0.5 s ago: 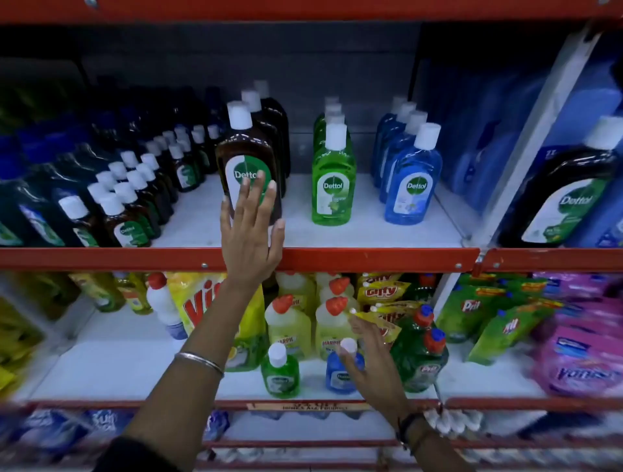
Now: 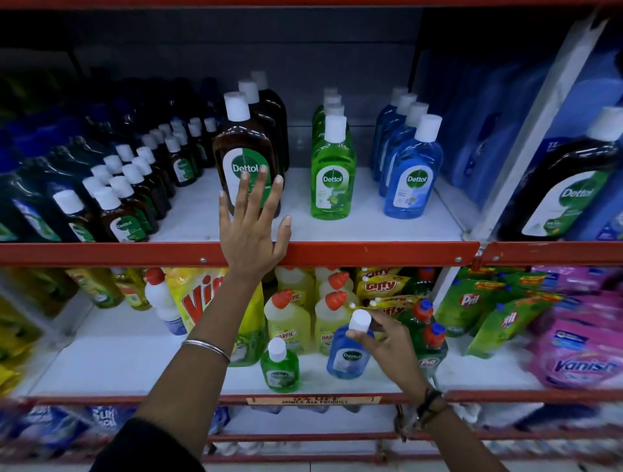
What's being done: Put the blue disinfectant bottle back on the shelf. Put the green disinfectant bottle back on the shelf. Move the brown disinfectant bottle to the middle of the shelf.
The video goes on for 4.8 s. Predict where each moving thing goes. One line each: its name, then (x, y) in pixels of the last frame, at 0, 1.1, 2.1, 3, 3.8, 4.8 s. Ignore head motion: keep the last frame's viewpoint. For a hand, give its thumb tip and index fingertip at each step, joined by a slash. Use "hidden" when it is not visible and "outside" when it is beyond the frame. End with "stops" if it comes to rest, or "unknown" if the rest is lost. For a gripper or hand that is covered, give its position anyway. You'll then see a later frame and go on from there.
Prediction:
blue Dettol disinfectant bottle: (349, 348) (424, 197) stops
green Dettol disinfectant bottle: (280, 368) (280, 368) (277, 369) (342, 183) (337, 194) (337, 194)
large brown Dettol disinfectant bottle: (567, 187) (567, 187) (567, 187) (567, 187) (567, 187) (600, 182)
left hand: (286, 211)/(275, 174) (283, 213)/(275, 175) (261, 217)/(252, 181) stops
right hand: (347, 333)/(351, 319) (429, 153)/(441, 126) (265, 364)/(273, 341) (353, 126)/(359, 112) (417, 150)/(439, 122) (529, 181)/outside

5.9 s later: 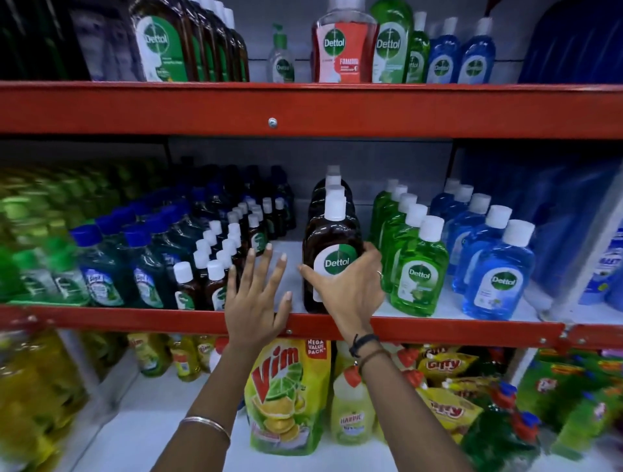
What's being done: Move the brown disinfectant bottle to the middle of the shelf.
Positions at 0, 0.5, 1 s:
left hand: (288, 286)/(280, 251) (309, 271)/(305, 245) (304, 263)/(305, 242)
right hand: (298, 262)/(365, 243) (386, 255)/(360, 246) (396, 268)/(365, 251)

